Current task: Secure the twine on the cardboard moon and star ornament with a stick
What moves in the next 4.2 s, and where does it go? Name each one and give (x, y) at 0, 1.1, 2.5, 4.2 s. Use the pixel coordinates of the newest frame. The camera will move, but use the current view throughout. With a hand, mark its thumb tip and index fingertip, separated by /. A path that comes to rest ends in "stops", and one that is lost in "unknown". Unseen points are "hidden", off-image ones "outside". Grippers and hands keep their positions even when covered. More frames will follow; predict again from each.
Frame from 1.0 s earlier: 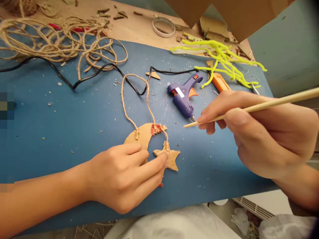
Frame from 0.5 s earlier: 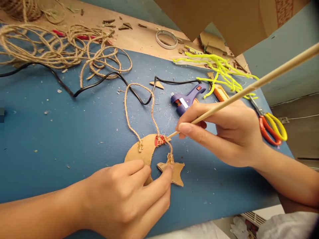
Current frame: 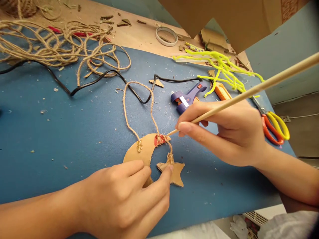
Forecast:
long wooden skewer stick: (233, 101) (232, 114) (220, 143) hidden
left hand: (159, 203)/(158, 193) (161, 203)/(159, 193) (163, 202)/(159, 191) (158, 191)/(148, 198)
right hand: (177, 128)/(184, 135) (169, 137)/(172, 139) (158, 159)/(151, 154) (318, 113)/(282, 121)

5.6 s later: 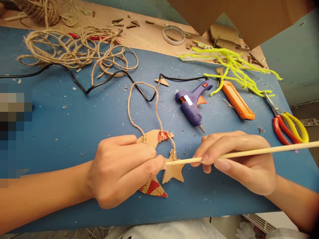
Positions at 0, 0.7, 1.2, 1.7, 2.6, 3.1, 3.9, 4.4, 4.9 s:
long wooden skewer stick: (242, 154) (283, 151) (311, 204) (302, 219) hidden (283, 171) (271, 170) (266, 168) (264, 166)
right hand: (205, 164)/(199, 167) (232, 150)/(227, 148) (212, 192)/(212, 211) (211, 211)/(202, 220) (259, 195)/(257, 202) (244, 176)/(241, 168) (225, 170)/(232, 169) (231, 169)/(234, 167) (227, 168)/(227, 169)

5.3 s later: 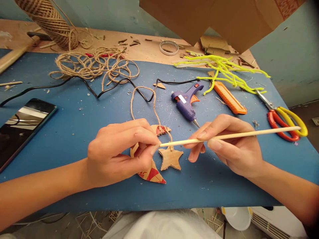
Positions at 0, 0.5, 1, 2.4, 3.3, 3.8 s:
long wooden skewer stick: (229, 136) (227, 140) (226, 140) (238, 134) (237, 139) (238, 140)
left hand: (146, 141)/(155, 152) (149, 145)/(154, 158) (152, 147)/(153, 160) (148, 139)/(150, 152) unknown
right hand: (205, 143)/(205, 141) (203, 148)/(200, 146) (203, 150)/(201, 147) (212, 140)/(210, 138) (206, 149)/(204, 147) (206, 149)/(206, 147)

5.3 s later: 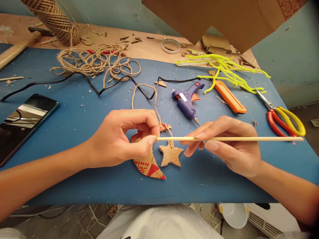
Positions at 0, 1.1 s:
long wooden skewer stick: (230, 139) (237, 141)
left hand: (152, 137)/(152, 143) (165, 118)/(163, 110)
right hand: (200, 143)/(200, 142) (206, 148)/(204, 146)

